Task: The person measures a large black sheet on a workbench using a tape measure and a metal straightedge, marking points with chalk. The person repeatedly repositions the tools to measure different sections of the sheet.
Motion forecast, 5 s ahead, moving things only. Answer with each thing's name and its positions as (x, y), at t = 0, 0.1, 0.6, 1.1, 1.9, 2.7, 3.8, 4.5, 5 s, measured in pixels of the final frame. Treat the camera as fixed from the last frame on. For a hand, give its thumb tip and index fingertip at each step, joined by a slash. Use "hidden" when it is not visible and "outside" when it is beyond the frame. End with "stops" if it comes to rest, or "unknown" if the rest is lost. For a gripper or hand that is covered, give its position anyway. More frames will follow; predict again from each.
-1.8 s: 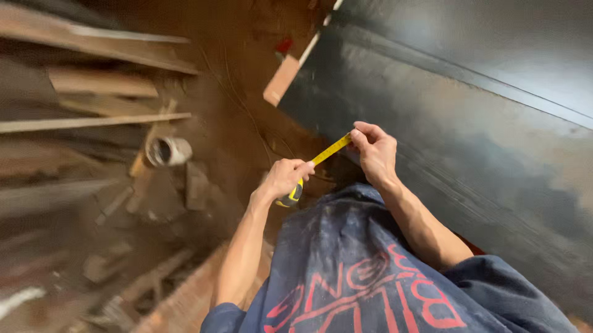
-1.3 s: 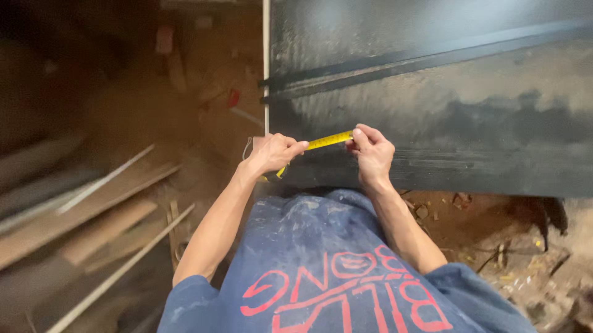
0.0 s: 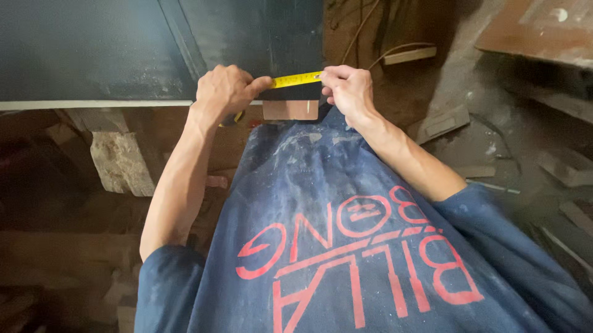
yellow and black tape measure: (233, 104) (230, 107) (234, 86) (225, 71) (253, 101) (280, 120) (396, 95) (448, 42) (471, 34)
left hand: (269, 82)/(251, 89) (268, 82)/(249, 88) (271, 54)/(251, 65) (266, 41)/(240, 47) (282, 50)/(277, 67) (138, 79)/(156, 75) (398, 62)/(400, 66) (439, 21)/(439, 21) outside
right hand: (323, 75)/(321, 76) (322, 78)/(321, 76) (328, 56)/(328, 48) (324, 45)/(325, 38) (334, 46)/(335, 35) (269, 111)/(265, 98) (421, 81)/(417, 61) (457, 27)/(452, 16) (456, 29)/(449, 34)

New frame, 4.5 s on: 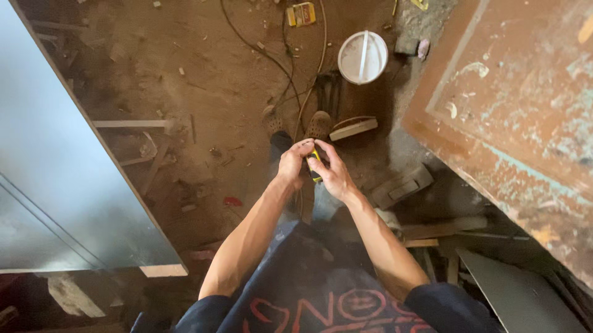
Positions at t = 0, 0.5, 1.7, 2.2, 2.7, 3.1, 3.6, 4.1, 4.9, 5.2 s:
yellow and black tape measure: (317, 164) (334, 157) (236, 253) (212, 254) (238, 223) (269, 215) (275, 223) (269, 236) (276, 238) (269, 235)
left hand: (308, 144)/(313, 140) (246, 88)/(255, 89) (17, 272)/(35, 263) (33, 255)/(49, 249) (89, 259)/(92, 254) (109, 263)/(97, 265) (109, 269)/(87, 275) (110, 271)/(82, 277) (120, 273)/(96, 276) (122, 271)/(97, 274)
right hand: (310, 160)/(314, 141) (324, 150)/(326, 149) (234, 230)/(250, 213) (200, 247)/(217, 229) (215, 226)/(229, 208) (248, 218)/(263, 201) (256, 226)/(271, 209) (251, 238)/(264, 223) (258, 241)/(273, 226) (254, 241)/(269, 224)

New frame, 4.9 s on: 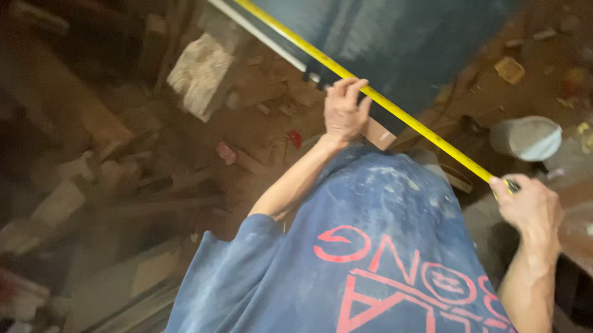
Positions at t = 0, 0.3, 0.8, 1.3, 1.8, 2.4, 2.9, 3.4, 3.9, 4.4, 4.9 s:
yellow and black tape measure: (511, 190) (505, 183) (512, 184) (508, 183) (505, 183) (504, 183) (502, 183) (470, 150) (464, 137) (496, 167) (506, 188)
left hand: (368, 97)/(363, 79) (368, 98)/(365, 80) (376, 96)/(373, 79) (385, 107)/(382, 85) (399, 118)/(397, 91) (405, 118)/(406, 92) (405, 120)/(408, 92) (405, 122)/(409, 84) (405, 121)/(408, 84) (403, 121)/(399, 80) (402, 118)/(399, 83)
right hand: (492, 180)/(504, 180) (488, 177)/(501, 175) (492, 174)/(505, 176) (495, 177)/(505, 179) (493, 178)/(502, 180) (493, 179)/(502, 181) (490, 177)/(498, 179) (455, 143)/(467, 145) (450, 130)/(460, 132) (480, 160)/(491, 163) (490, 179)/(502, 182)

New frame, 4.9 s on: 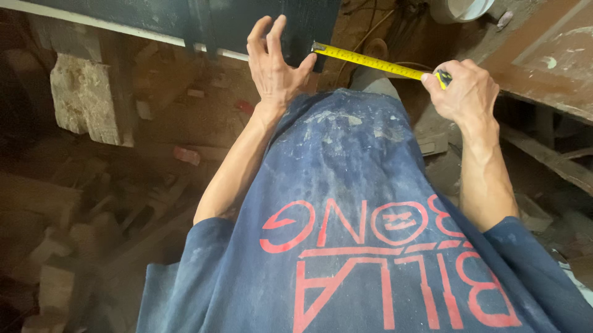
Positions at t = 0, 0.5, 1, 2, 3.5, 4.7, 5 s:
yellow and black tape measure: (444, 80) (447, 78) (443, 78) (438, 74) outside outside outside
left hand: (310, 55)/(281, 19) (312, 54)/(315, 40) (313, 50)/(321, 40) (307, 54)/(308, 32) (225, 13)/outside outside (211, 1)/outside
right hand: (425, 77)/(438, 74) (435, 79)/(445, 75) (432, 78)/(442, 72) (420, 68)/(432, 60) outside outside outside

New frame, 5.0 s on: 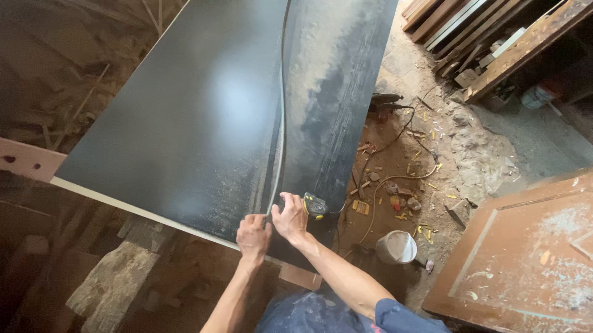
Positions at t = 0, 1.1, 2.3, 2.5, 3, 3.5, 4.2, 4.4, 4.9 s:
long thin gray strips: (282, 88) (296, 98) (305, 81) (308, 81) (307, 84) (308, 88) (326, 95) (329, 101) (335, 117)
left hand: (267, 223)/(264, 216) (266, 229)/(254, 218) (288, 220)/(294, 218) (297, 221)/(304, 225) (308, 224)/(313, 229) (305, 226)/(312, 227) (337, 228)/(344, 229) (343, 227)/(348, 232) (334, 196)/(335, 197)
right hand: (275, 205)/(282, 194) (279, 198)/(275, 198) (288, 191)/(290, 189) (293, 189)/(292, 187) (298, 187)/(300, 181) (294, 186)/(297, 178) (323, 183)/(322, 174) (331, 181)/(328, 172) (345, 189)/(338, 186)

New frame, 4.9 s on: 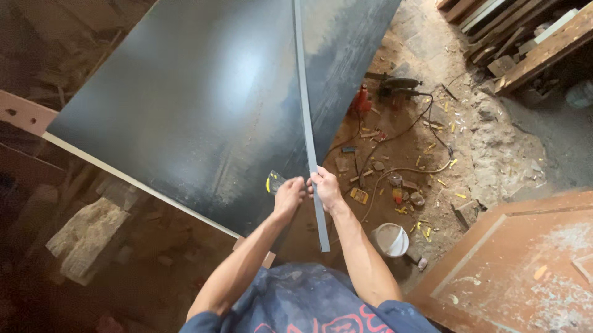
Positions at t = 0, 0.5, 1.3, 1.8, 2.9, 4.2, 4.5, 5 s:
long thin gray strips: (304, 93) (284, 97) (248, 147) (243, 114) (321, 76) (370, 10) outside (359, 27)
left hand: (301, 177)/(305, 179) (283, 140)/(289, 140) (214, 275)/(222, 270) (220, 226)/(215, 225) (279, 208)/(267, 206) (319, 107)/(309, 97) (319, 96)/(314, 90) (301, 137)/(296, 137)
right hand: (312, 171)/(306, 168) (287, 179)/(280, 176) (249, 129)/(246, 130) (243, 141)/(238, 140) (287, 154)/(283, 153) (343, 48)/(341, 49) (347, 40)/(346, 40) (335, 62)/(335, 65)

